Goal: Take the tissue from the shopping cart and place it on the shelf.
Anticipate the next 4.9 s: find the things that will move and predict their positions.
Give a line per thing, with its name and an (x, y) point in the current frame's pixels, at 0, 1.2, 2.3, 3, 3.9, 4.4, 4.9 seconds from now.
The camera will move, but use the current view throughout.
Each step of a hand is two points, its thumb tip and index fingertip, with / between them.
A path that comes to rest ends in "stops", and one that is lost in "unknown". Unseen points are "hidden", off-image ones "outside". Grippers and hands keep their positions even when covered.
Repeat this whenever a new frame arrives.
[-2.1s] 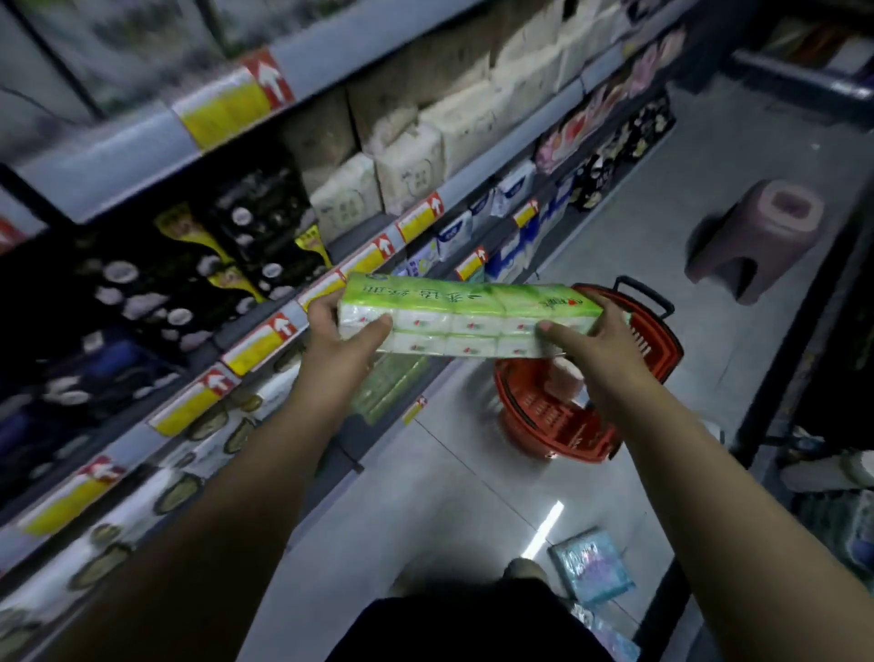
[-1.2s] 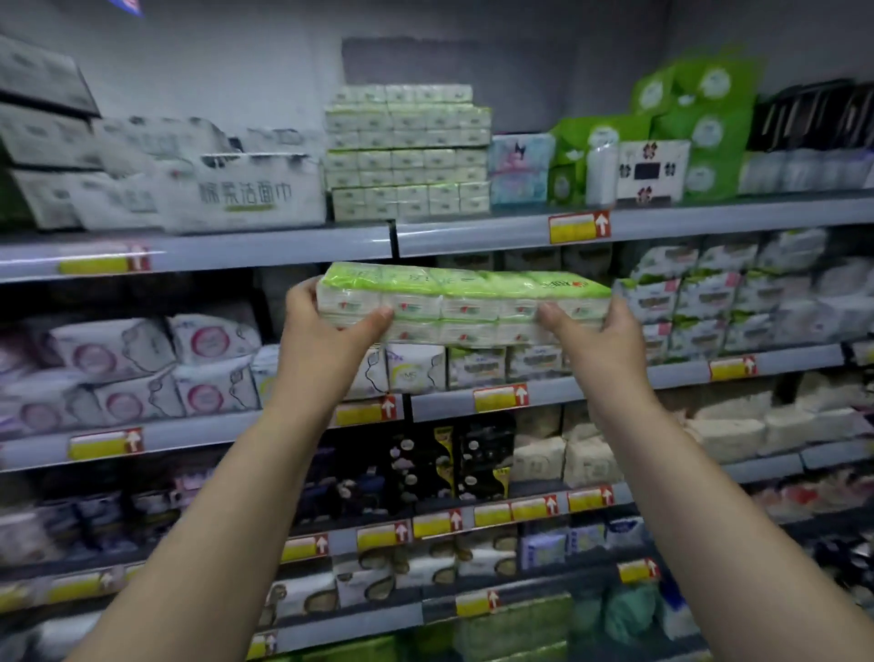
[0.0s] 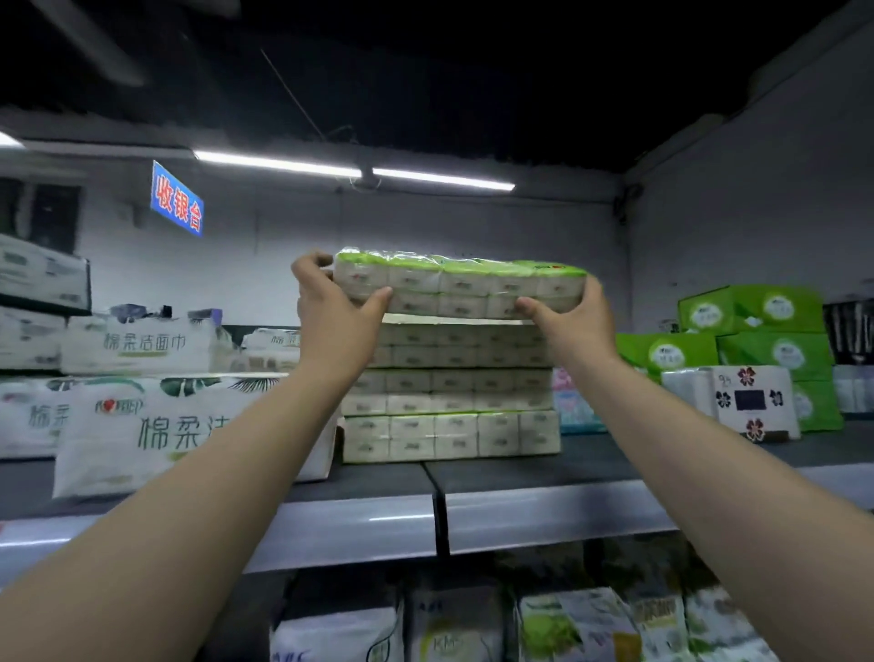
long green tissue multipack: (459, 285) (443, 304) stops
left hand: (389, 289)/(338, 256) (435, 346)/(397, 283) outside unknown
right hand: (515, 294)/(561, 278) (517, 349)/(561, 309) outside unknown

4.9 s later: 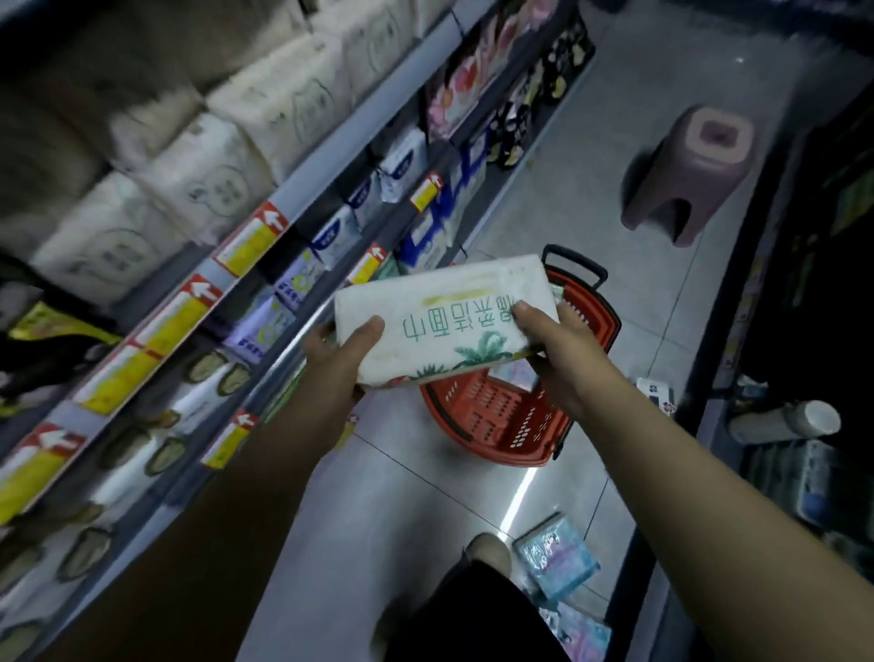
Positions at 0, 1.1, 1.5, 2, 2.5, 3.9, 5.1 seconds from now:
white face towel pack with leaf print: (445, 321) outside hidden hidden hidden hidden hidden
right hand: (512, 307)/(519, 293) outside/(180, 135) unknown

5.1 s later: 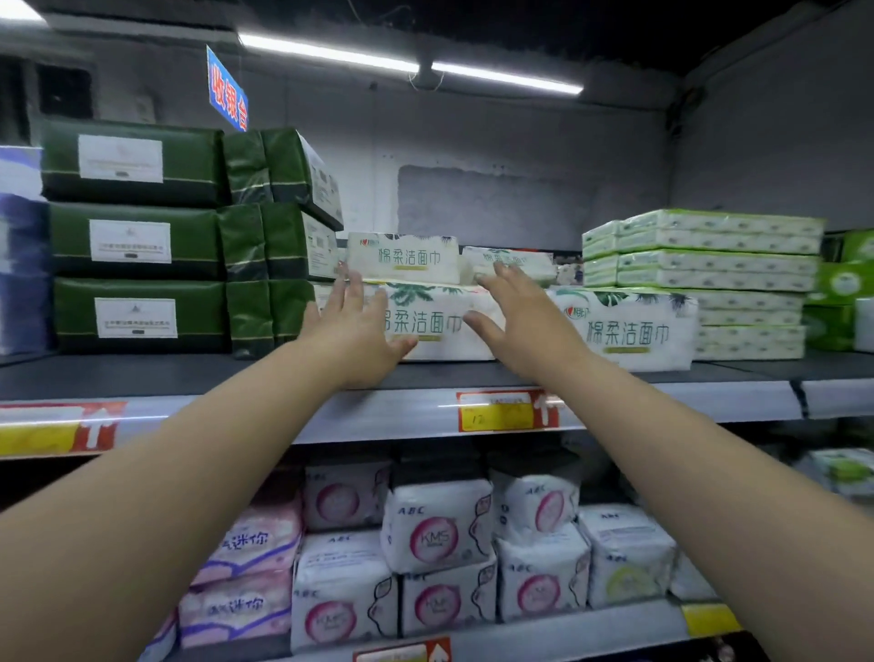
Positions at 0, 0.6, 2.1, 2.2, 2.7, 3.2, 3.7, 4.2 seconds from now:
left hand: (414, 331)/(381, 283) outside outside outside outside outside outside outside
right hand: (464, 311)/(477, 269) outside outside outside outside outside outside outside

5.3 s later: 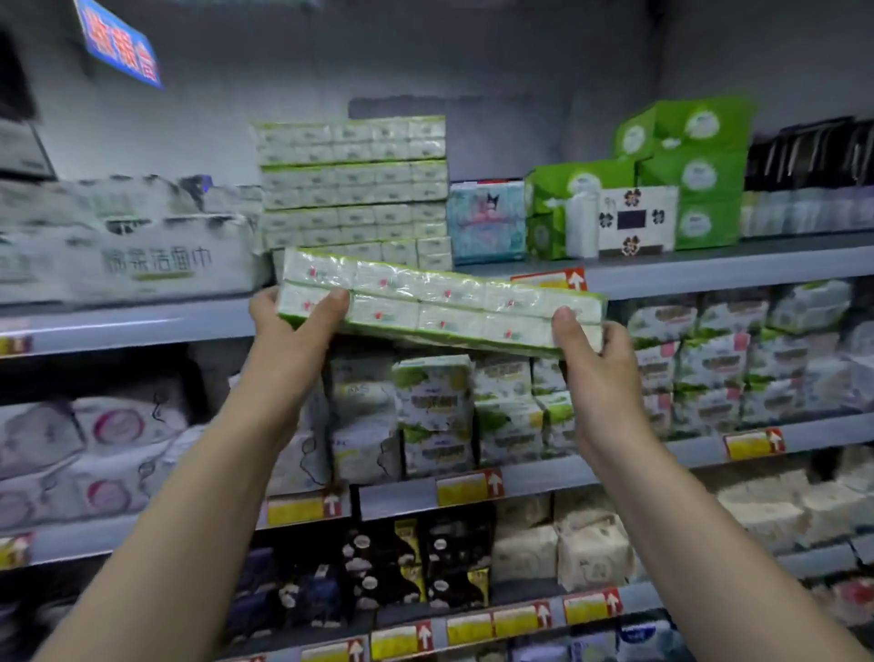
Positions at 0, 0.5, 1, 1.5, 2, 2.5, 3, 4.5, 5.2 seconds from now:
long green tissue multipack: (440, 302) (370, 226) (367, 265) (354, 267) stops
left hand: (334, 285)/(291, 285) (298, 223)/(252, 201) (292, 273)/(276, 244) (535, 356)/(528, 286) (798, 633)/(771, 535) outside outside outside (852, 507)/(815, 473)
right hand: (567, 306)/(576, 316) (448, 212)/(473, 199) (416, 249)/(429, 236) (533, 345)/(551, 285) (806, 623)/(840, 557) outside outside outside outside

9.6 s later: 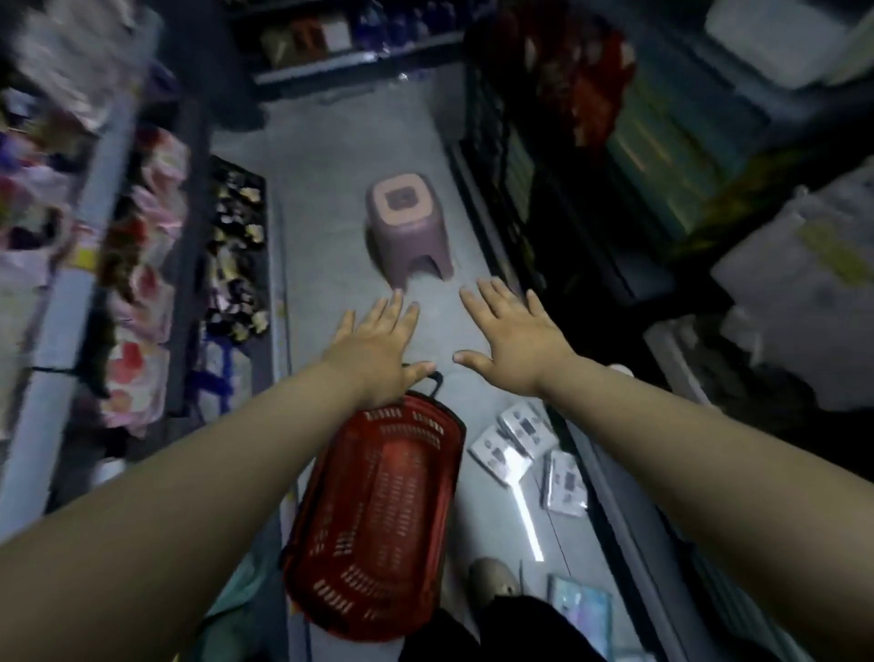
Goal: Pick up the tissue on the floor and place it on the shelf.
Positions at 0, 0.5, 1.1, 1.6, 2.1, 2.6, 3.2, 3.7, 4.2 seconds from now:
blue cartoon tissue pack: (582, 611) (582, 611) (583, 624) (549, 600) (552, 572) (562, 568) outside hidden hidden
left hand: (435, 359)/(416, 295) (549, 508)/(553, 463) (557, 628)/(529, 599) (533, 598)/(524, 601) (538, 559)/(521, 550) (519, 533)/(498, 515) outside unknown
right hand: (453, 349)/(465, 282) (571, 527)/(602, 495) (580, 640)/(611, 632) (578, 620)/(595, 631) (570, 569)/(580, 586) (594, 540)/(592, 530) outside unknown

